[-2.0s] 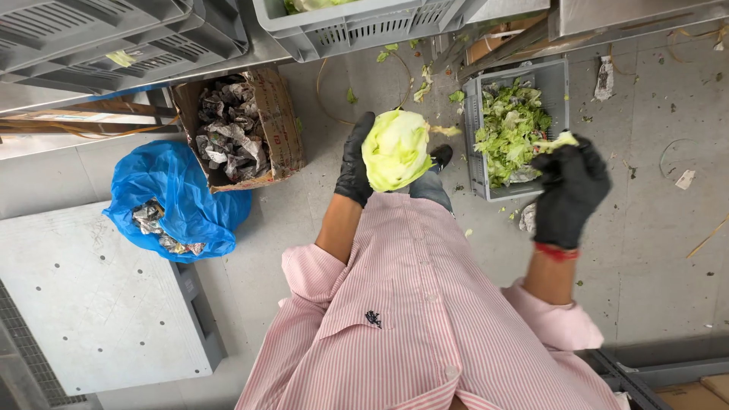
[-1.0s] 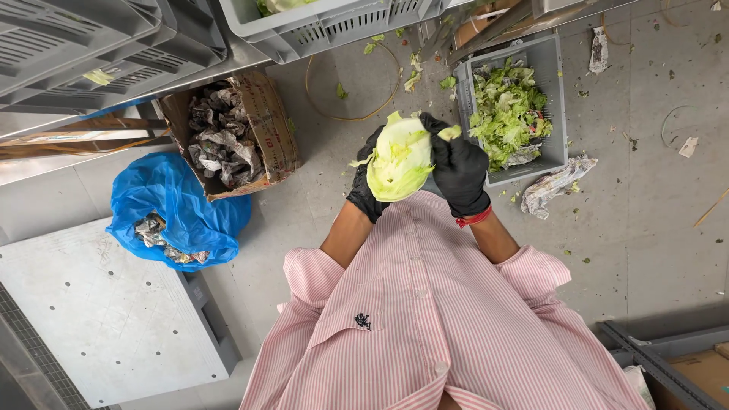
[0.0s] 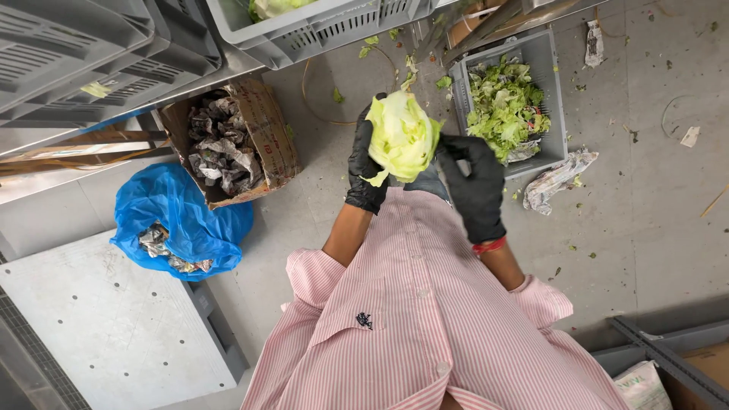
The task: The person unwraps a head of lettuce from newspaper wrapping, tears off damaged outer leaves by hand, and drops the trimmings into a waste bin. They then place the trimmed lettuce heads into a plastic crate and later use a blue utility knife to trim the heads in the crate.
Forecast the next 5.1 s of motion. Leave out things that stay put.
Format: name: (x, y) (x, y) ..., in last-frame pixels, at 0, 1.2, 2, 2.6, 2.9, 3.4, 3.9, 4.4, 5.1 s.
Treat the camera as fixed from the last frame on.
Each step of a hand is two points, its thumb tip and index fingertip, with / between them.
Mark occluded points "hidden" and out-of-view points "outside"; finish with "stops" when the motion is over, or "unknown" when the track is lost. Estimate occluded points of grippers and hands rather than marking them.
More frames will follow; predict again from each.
pale trimmed lettuce head: (402, 136) (404, 131) (462, 139) (459, 135) (456, 145) (422, 188) (463, 182) (493, 198) (415, 119)
torn lettuce leaf: hidden hidden hidden hidden hidden (372, 120) (378, 94) (462, 137) hidden
left hand: (368, 122)/(386, 99) (382, 139)/(373, 102) (441, 178)/(430, 128) (436, 185)/(437, 134) (412, 178)/(432, 143) (377, 123)/(386, 115) (380, 102)/(386, 83) (472, 149)/(469, 114) (342, 162)/(354, 175)
right hand: (441, 154)/(448, 140) (500, 147)/(509, 125) (460, 153)/(442, 137) (465, 180)/(448, 164) (442, 169)/(427, 154) (430, 174)/(418, 159) (451, 192)/(466, 161) (495, 192)/(504, 173) (434, 86)/(412, 80)

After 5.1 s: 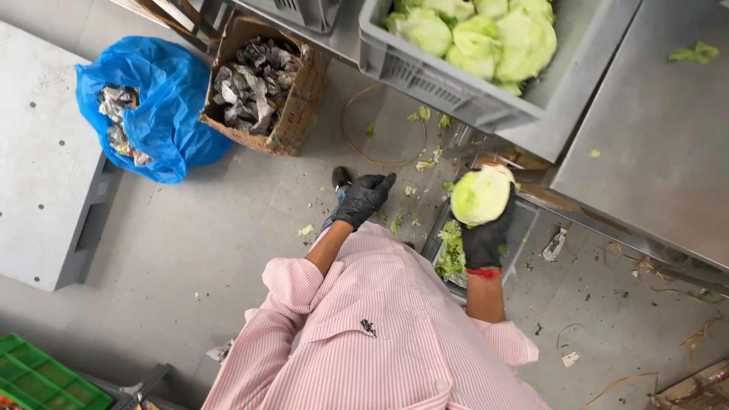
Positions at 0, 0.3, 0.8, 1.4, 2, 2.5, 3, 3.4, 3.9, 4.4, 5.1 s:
pale trimmed lettuce head: (481, 195) (459, 125) outside outside stops
left hand: (392, 178)/(390, 194) (351, 130)/(354, 146) (317, 85)/(327, 95) outside outside outside outside outside (376, 7)/outside stops
right hand: (509, 185)/(495, 167) (497, 115)/(484, 97) (444, 4)/outside (428, 2)/outside outside outside outside outside outside unknown

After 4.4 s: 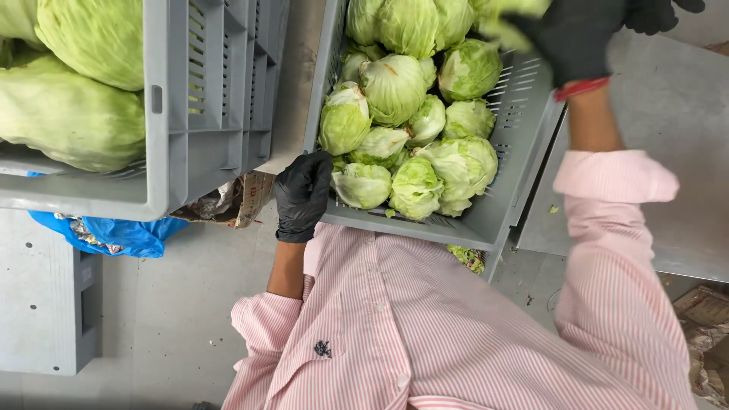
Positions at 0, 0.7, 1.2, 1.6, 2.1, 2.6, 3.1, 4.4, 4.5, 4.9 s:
leafy green lettuce head: (408, 25) (408, 25) (408, 25) (408, 25) (408, 25) (408, 25) (404, 5) (396, 93) stops

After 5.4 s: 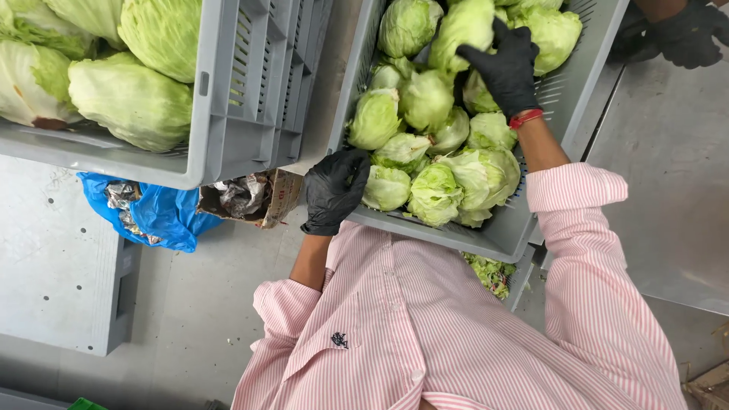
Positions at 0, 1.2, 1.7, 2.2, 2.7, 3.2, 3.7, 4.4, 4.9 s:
leafy green lettuce head: (426, 99) (426, 99) (427, 96) (435, 86) (445, 98) (449, 96) (443, 89) (444, 93) (437, 109)
small smooth lettuce head: (450, 130) (450, 130) (450, 130) (450, 130) (450, 130) (450, 130) (450, 130) (453, 136) (457, 144)
green lettuce head: (462, 34) (422, 48) (423, 50) (442, 80) stops
left hand: (364, 163)/(361, 153) (417, 138)/(412, 107) (426, 120)/(440, 69) (441, 109)/(438, 66) (451, 120)/(454, 74) (452, 110)/(462, 67) (440, 90)/(433, 48) (437, 97)/(439, 55) (439, 102)/(439, 98)
right hand: (453, 69)/(480, 24) (428, 64)/(433, 29) (436, 65)/(435, 37) (447, 70)/(436, 43) (459, 66)/(452, 53) (442, 163)/(467, 104) (441, 145)/(467, 115) (432, 165)/(470, 117) (437, 155)/(469, 111)

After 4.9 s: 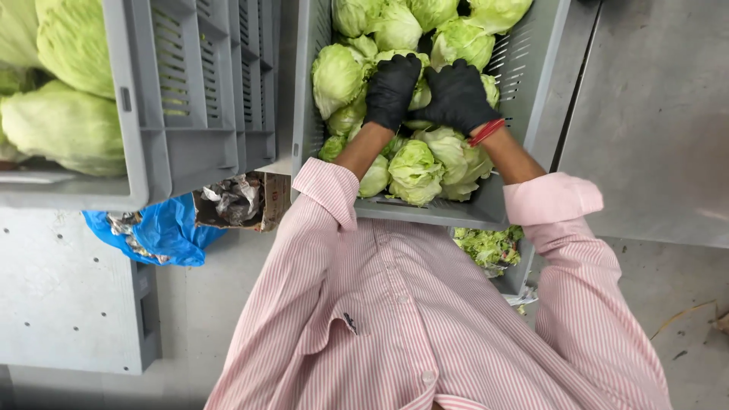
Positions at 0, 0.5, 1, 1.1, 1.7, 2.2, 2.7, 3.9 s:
pale trimmed lettuce head: (338, 79) (338, 79) (334, 102) (336, 100) (337, 73) (330, 80) stops
pale round lettuce head: (374, 175) (374, 175) (374, 175) (374, 175) (374, 175) (358, 183) (345, 146) (328, 120)
leafy green lettuce head: (404, 74) (393, 88) stops
small lettuce head: (372, 137) (372, 137) (372, 137) (372, 137) (372, 137) (372, 137) hidden (358, 190)
small smooth lettuce head: (419, 100) (420, 109) (384, 130) stops
left hand: (406, 66)/(405, 62) (386, 127)/(381, 93) (338, 160)/(336, 149) (340, 163)/(337, 152) (343, 163)/(339, 151) (329, 163)/(329, 150) (279, 160)/(307, 137) (313, 154)/(323, 138)
right hand: (408, 120)/(435, 70) (423, 115)/(434, 97) (337, 130)/(329, 67) (336, 125)/(328, 61) (349, 103)/(335, 35) (373, 208)/(355, 170) (358, 193)/(335, 136) (367, 192)/(352, 186)

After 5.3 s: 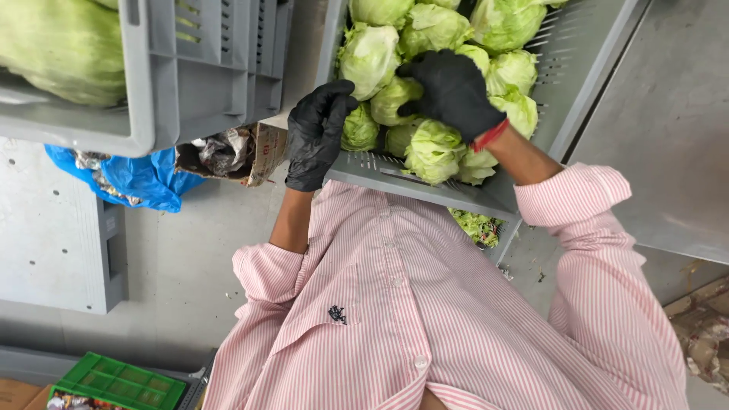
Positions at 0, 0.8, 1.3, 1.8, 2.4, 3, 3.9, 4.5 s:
ruffled lettuce head: (434, 151) (373, 158) (357, 127) (397, 141) stops
large pale lettuce head: (513, 116) (513, 116) (513, 116) (513, 116) (437, 137) (445, 141) (463, 157) (463, 157)
small lettuce head: (395, 100) (411, 88) stops
left hand: (344, 102)/(348, 87) (339, 101)/(346, 88) (343, 101)/(346, 88) (342, 99)/(345, 85) (336, 97)/(340, 84) (351, 108)/(350, 91) (351, 118)/(354, 103) (350, 118)/(353, 104)
right hand: (403, 118)/(403, 74) (401, 175)/(363, 158) (370, 158)/(375, 109) (402, 171)/(391, 111) (426, 171)/(458, 101) (426, 177)/(458, 104) unknown

